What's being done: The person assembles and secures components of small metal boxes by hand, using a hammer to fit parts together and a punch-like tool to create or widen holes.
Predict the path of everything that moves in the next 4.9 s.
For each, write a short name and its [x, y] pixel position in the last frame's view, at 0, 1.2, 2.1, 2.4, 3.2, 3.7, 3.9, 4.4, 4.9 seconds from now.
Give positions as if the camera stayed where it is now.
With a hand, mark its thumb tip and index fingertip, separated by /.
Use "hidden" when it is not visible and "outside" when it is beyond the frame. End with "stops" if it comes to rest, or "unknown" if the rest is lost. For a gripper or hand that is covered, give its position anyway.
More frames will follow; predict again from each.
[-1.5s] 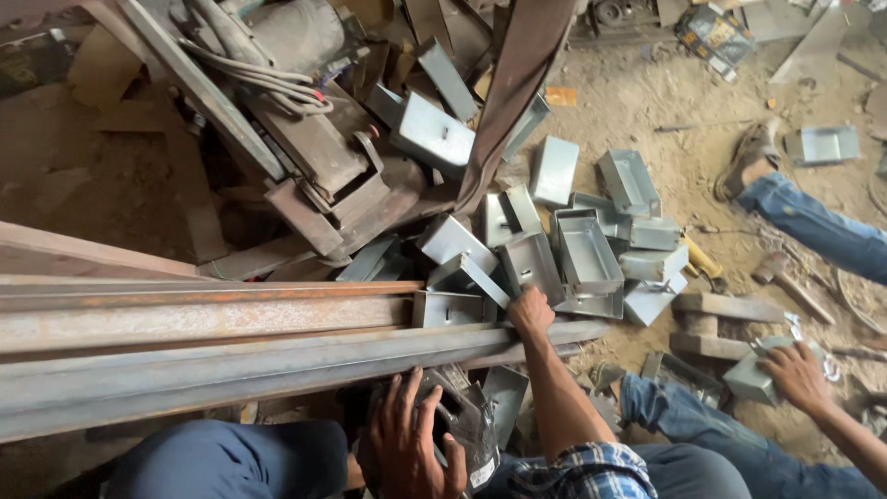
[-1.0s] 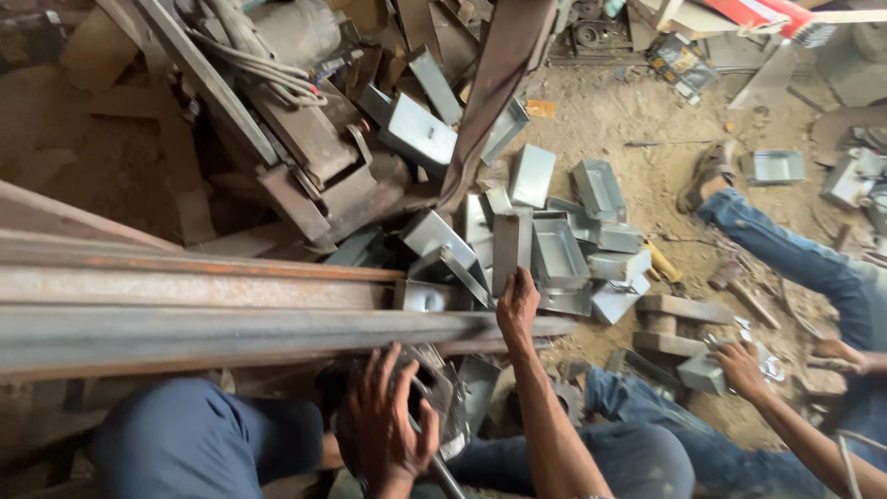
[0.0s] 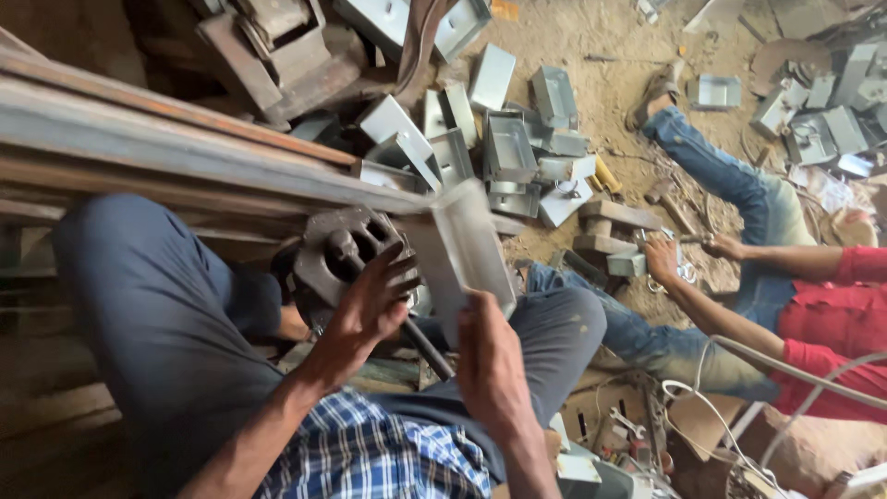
slotted sheet-metal box: [464, 261] [370, 261] [377, 256] [377, 256] [377, 256] [377, 256] [377, 256] [357, 270] [356, 267]
ball-peen hammer: [428, 348] [541, 354] [536, 364] [532, 361] [527, 369] [538, 353] [545, 349] [534, 352] [535, 354]
steel punch: hidden hidden hidden hidden hidden hidden [422, 349] [344, 254] [355, 256]
left hand: [398, 307]/[398, 251] [345, 262]/[332, 243] [358, 378]/[369, 362] [356, 394]/[365, 382] [362, 415]/[381, 396] [379, 370]/[406, 355] [425, 366]/[436, 340] [370, 265]/[351, 240] [375, 265]/[363, 238]
right hand: [466, 316]/[463, 308] [517, 421]/[530, 402] [671, 289]/[672, 286] [677, 284]/[678, 281] [672, 286]/[676, 287] [634, 290]/[641, 292] [527, 395]/[523, 411] [520, 399]/[504, 406] [509, 408]/[494, 396]

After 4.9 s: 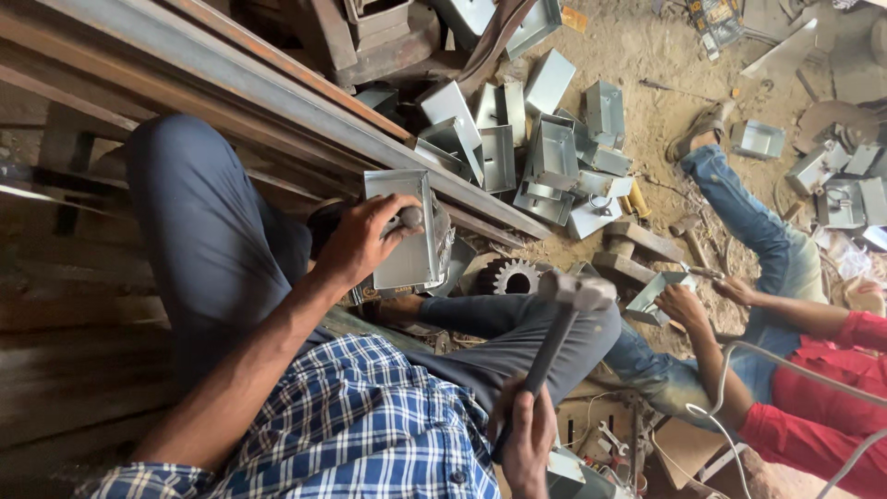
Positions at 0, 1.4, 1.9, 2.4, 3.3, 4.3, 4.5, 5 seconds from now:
ball-peen hammer: [550, 347] [462, 257] [512, 352] [447, 265] [513, 308] [465, 250] [508, 295] [496, 322]
steel punch: [406, 219] [402, 215] [396, 222] [406, 220] [393, 223] [394, 228] [394, 232] [386, 224]
left hand: [422, 231]/[418, 203] [413, 226]/[403, 215] [411, 231]/[409, 215] [411, 231]/[407, 211] [409, 225]/[406, 213] [407, 234]/[404, 225] [410, 237]/[409, 227] [407, 221]/[403, 218]
right hand: [524, 389]/[510, 377] [460, 298]/[473, 297] [494, 363]/[507, 351] [435, 287]/[459, 263] [502, 323]/[502, 327] [459, 272]/[460, 278] [473, 289]/[469, 277] [490, 334]/[491, 340]

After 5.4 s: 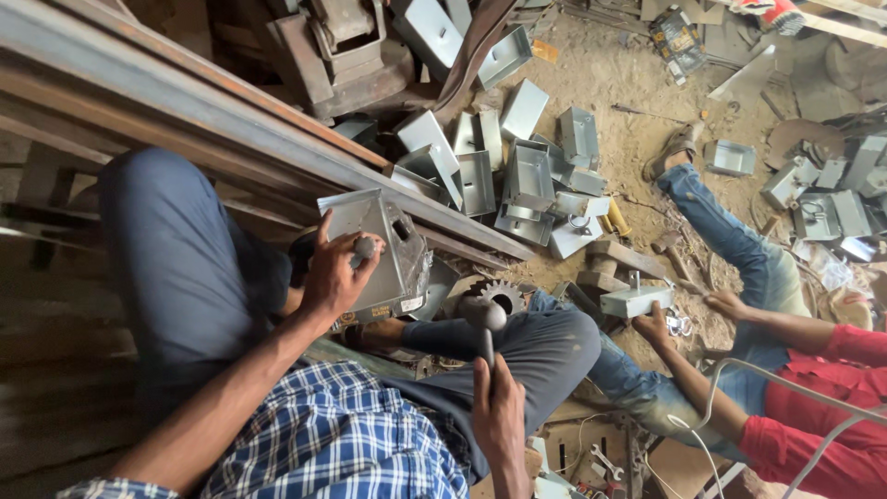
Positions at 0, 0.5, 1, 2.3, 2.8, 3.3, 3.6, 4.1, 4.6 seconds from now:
slotted sheet-metal box: [362, 251] [365, 249] [365, 244] [357, 253] [359, 250] [358, 251] [373, 239] [381, 256] [358, 246]
ball-peen hammer: [486, 348] [406, 285] [407, 273] [522, 354] [525, 352] [523, 351] [522, 353] [524, 349] [527, 347]
steel punch: [362, 251] [368, 251] hidden [353, 250] [346, 249] [356, 247] [352, 226] [381, 254] [358, 255]
left hand: [381, 249]/[380, 248] [383, 255]/[379, 242] [383, 249]/[380, 232] [374, 249]/[373, 229] [367, 241]/[374, 226] [376, 246]/[380, 245] [381, 223]/[388, 227] [402, 255]/[398, 263] [385, 252]/[382, 256]
right hand: [481, 360]/[480, 370] [403, 298]/[411, 300] [410, 290]/[415, 281] [521, 355]/[501, 376] [525, 354]/[503, 372] [523, 352]/[502, 371] [521, 353]/[499, 372] [522, 349]/[502, 369] [527, 349]/[506, 367]

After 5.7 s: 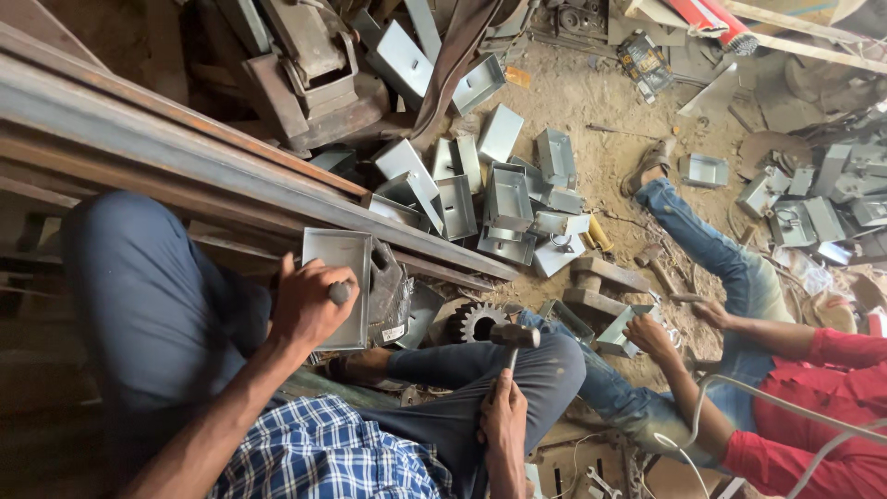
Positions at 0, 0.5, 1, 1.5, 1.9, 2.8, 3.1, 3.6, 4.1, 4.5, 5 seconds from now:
slotted sheet-metal box: [337, 288] [351, 284] [350, 286] [351, 280] [354, 266] [370, 253] [407, 288] [349, 274] [351, 250] [371, 258] [372, 262]
ball-peen hammer: [509, 369] [506, 367] [507, 370] [507, 365] [517, 356] [539, 428] [567, 444] [534, 417] [532, 416] [526, 412] [535, 409]
steel punch: [340, 292] [354, 286] [351, 285] [350, 280] [353, 280] [391, 276] [403, 274] [342, 259] [338, 229] [381, 244] [368, 248]
left hand: [355, 282]/[350, 290] [372, 273]/[368, 282] [378, 286]/[362, 257] [391, 300]/[329, 238] [392, 297]/[342, 239] [396, 278]/[369, 283] [415, 284]/[396, 263] [365, 266]/[345, 260] [363, 248]/[355, 233] [389, 252]/[377, 248] [380, 259]/[372, 254]
right hand: [507, 371]/[489, 393] [504, 369]/[487, 391] [506, 372]/[489, 393] [504, 368]/[488, 391] [513, 362]/[496, 382] [541, 446]/[518, 470] [573, 457]/[543, 468] [540, 429]/[511, 441] [536, 427]/[509, 439] [533, 423]/[506, 438] [541, 423]/[514, 436]

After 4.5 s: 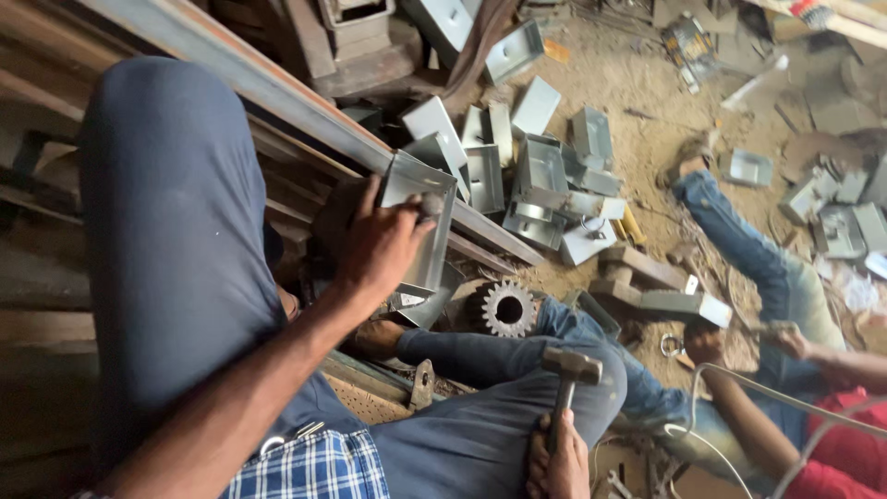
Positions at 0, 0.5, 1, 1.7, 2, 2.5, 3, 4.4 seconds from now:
slotted sheet-metal box: [414, 225] [416, 229] [423, 234] [410, 237] [404, 233] [408, 231] [402, 218] [444, 225]
ball-peen hammer: [563, 399] [567, 397] [558, 395] [556, 394] [561, 395] [564, 392] [556, 392] [496, 298]
steel punch: [425, 209] [414, 212] [443, 236] [398, 212] [419, 226] [415, 222] [388, 203] [462, 232]
left hand: [434, 219]/[420, 214] [428, 224]/[416, 219] [436, 237]/[437, 214] [415, 217]/[403, 207] [428, 243]/[410, 214] [423, 235]/[413, 201] [423, 255]/[354, 164] [386, 203]/[435, 213]
right hand: [570, 411]/[540, 425] [573, 412]/[544, 424] [560, 407]/[532, 417] [562, 409]/[536, 419] [566, 408]/[540, 419] [570, 407]/[542, 418] [696, 308]/[687, 322] [476, 341]/[501, 323]

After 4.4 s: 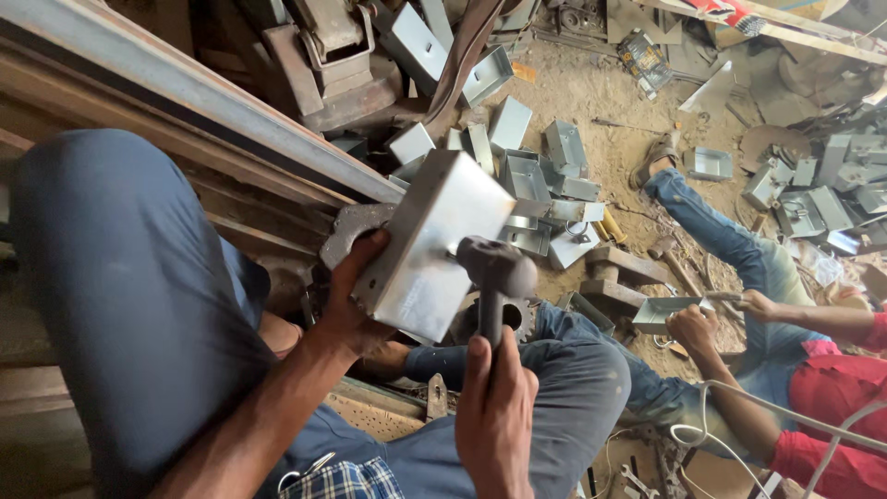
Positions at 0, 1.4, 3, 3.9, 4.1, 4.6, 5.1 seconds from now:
slotted sheet-metal box: [435, 245] [395, 221] [404, 252] [400, 267] stops
ball-peen hammer: [491, 312] [449, 286] [468, 357] [451, 368] [453, 367] [454, 371] [462, 370]
left hand: [379, 230]/[426, 235] [345, 224]/[391, 219] [407, 240]/[402, 207] [453, 380]/[439, 375] [436, 396]/[420, 393] [379, 449]/[380, 430] [458, 273]/[450, 262]
right hand: [475, 355]/[498, 336] [444, 307]/[439, 329] [642, 328]/[643, 309] [665, 317]/[650, 296] [667, 316]/[654, 298] [663, 317]/[655, 299] [503, 338]/[497, 336]

